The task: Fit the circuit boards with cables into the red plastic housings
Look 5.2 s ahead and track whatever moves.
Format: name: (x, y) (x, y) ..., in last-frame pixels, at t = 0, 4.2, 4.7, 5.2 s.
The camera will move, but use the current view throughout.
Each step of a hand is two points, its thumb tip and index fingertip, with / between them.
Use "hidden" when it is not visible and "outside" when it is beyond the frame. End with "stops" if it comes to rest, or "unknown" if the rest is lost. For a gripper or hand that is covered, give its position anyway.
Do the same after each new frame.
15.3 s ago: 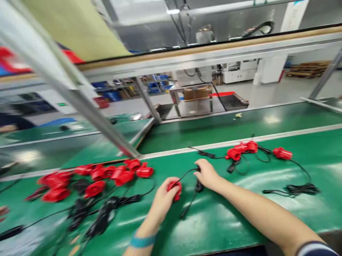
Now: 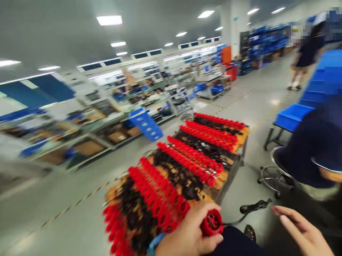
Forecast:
red plastic housing with black cable: (212, 223) outside outside outside
left hand: (218, 241)/(219, 210) outside/(68, 246) outside outside

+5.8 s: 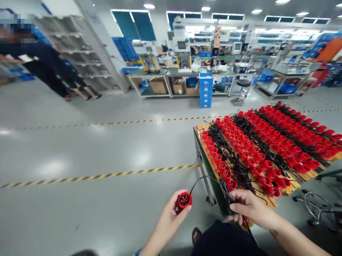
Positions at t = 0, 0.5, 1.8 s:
red plastic housing with black cable: (184, 202) (193, 149) (201, 128)
left hand: (191, 204)/(187, 193) (196, 152)/(194, 148) (200, 131)/(205, 131)
right hand: (228, 207)/(233, 208) (223, 163)/(222, 164) (218, 128)/(218, 130)

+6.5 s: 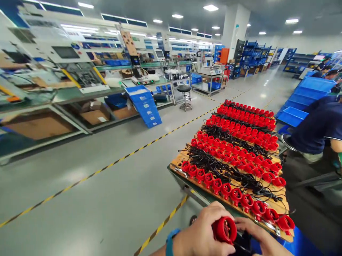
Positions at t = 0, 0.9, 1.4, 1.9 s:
red plastic housing with black cable: (225, 230) (168, 164) (176, 161) (176, 161)
left hand: outside/(234, 226) (173, 169)/(173, 162) (182, 161)/(176, 163) (180, 160)/(179, 162)
right hand: outside/(235, 230) (185, 147)/(178, 147) (183, 152)/(185, 150) (185, 151)/(187, 152)

